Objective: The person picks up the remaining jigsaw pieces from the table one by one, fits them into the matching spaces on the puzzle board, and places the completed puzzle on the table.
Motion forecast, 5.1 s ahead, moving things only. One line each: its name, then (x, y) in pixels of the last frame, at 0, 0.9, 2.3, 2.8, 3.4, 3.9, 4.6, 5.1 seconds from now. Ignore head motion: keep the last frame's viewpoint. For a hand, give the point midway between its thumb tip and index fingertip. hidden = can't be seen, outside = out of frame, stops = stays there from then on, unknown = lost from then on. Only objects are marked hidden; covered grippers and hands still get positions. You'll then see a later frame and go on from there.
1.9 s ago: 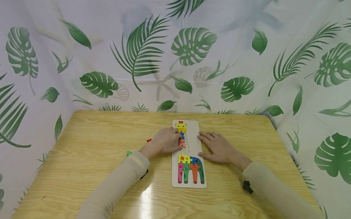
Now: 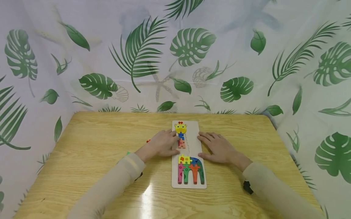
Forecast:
left hand: (185, 143) (174, 145) (160, 148) (158, 147) (153, 148) (148, 151) (143, 153) (140, 153)

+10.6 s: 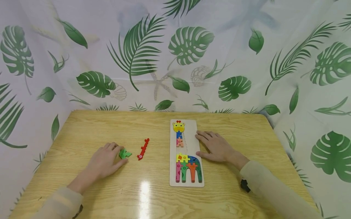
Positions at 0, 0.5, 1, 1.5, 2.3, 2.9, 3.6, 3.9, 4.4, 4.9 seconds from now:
green jigsaw piece: (124, 154) (124, 154) (124, 154) (124, 154) (128, 150) (137, 148) (150, 146) (154, 147) (161, 148) (168, 148)
left hand: (135, 150) (134, 150) (133, 151) (132, 150) (136, 147) (145, 145) (156, 144) (160, 143) (168, 144) (174, 145)

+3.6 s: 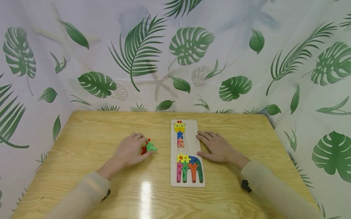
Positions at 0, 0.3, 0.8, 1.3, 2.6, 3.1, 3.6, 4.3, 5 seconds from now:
green jigsaw piece: (151, 147) (154, 147) (162, 148) (169, 148) (181, 150) stops
left hand: (157, 144) (161, 144) (168, 144) (175, 145) (186, 146) stops

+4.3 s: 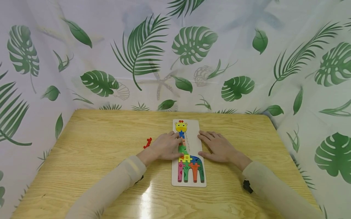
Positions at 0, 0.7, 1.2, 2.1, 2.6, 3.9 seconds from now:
left hand: (187, 146) (187, 146) (179, 145) (164, 148) (160, 147) (158, 147)

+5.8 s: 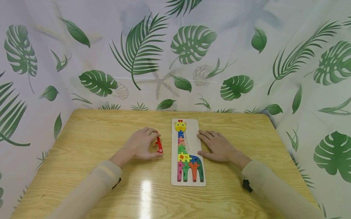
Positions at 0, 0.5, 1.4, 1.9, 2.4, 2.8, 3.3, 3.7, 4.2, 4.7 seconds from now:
long red jigsaw piece: (160, 145) (166, 145) (178, 145) (182, 146) (183, 146) (185, 145) stops
left hand: (169, 142) (174, 142) (185, 143) (188, 144) (190, 143) (192, 142) stops

